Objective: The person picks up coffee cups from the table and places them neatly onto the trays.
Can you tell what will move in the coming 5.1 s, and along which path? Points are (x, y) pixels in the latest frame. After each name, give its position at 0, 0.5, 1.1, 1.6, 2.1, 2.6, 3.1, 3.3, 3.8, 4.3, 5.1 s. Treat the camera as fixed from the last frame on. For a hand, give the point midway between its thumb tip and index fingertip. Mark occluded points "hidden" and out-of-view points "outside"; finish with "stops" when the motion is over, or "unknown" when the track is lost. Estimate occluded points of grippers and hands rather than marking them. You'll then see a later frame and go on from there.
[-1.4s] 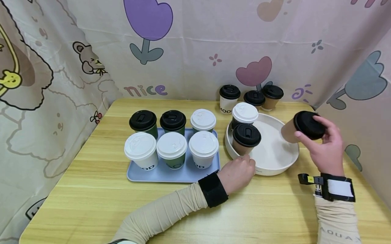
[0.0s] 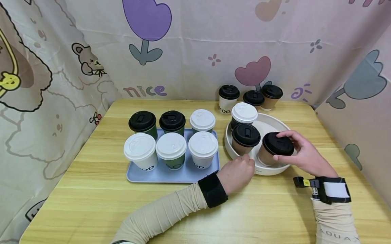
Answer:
brown paper cup with black lid: (275, 148) (273, 150) (273, 151) (272, 152) (262, 145) stops
brown paper cup with black lid: (254, 100) (254, 100) (254, 100) (254, 100) (254, 100) (254, 100) (254, 100) (253, 99) (253, 99) (254, 97) (292, 114)
left hand: (246, 167) (247, 168) (247, 168) (247, 167) (246, 167) (246, 167) (246, 166) (246, 166) (246, 166) (246, 166) (239, 159)
right hand: (274, 146) (273, 148) (272, 150) (272, 150) (289, 133) (281, 108) (260, 97) (255, 97) (251, 97) (251, 94) (301, 107)

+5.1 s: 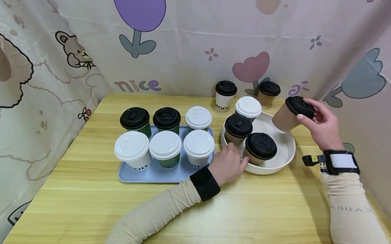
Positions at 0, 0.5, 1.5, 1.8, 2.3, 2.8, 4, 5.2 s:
brown paper cup with black lid: (292, 114) (292, 130) (287, 141) (286, 142) (286, 143) stops
right hand: (300, 106) (299, 125) (290, 138) (289, 138) (289, 140) (289, 141) (288, 140) (281, 93)

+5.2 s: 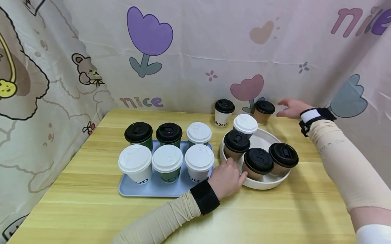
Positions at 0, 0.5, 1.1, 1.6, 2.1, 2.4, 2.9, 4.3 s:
brown paper cup with black lid: (263, 112) (263, 112) (266, 112) (267, 114) (267, 114) (270, 111) (274, 112) (266, 132)
right hand: (276, 109) (268, 112) (267, 113) (268, 114) (270, 109) (272, 104) (277, 106) (268, 127)

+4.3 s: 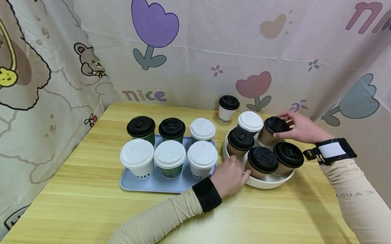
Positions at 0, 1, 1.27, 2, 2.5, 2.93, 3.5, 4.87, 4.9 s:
brown paper cup with black lid: (272, 131) (271, 135) (271, 134) (272, 135) (271, 134) (270, 136) (268, 138) stops
right hand: (274, 125) (273, 134) (274, 135) (272, 133) (271, 133) (270, 134) (270, 137) (274, 120) (275, 118)

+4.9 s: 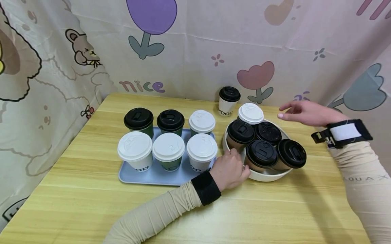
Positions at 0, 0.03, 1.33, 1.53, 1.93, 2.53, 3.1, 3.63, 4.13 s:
white printed cup with black lid: (229, 101) (229, 101) (229, 101) (227, 101) (229, 102) (230, 104) (257, 82) (316, 99) (299, 124)
left hand: (237, 167) (237, 167) (233, 159) (230, 151) (229, 147) stops
right hand: (276, 113) (277, 111) (225, 87) (224, 90) (226, 92) (226, 93) (259, 69) (320, 88) (303, 114)

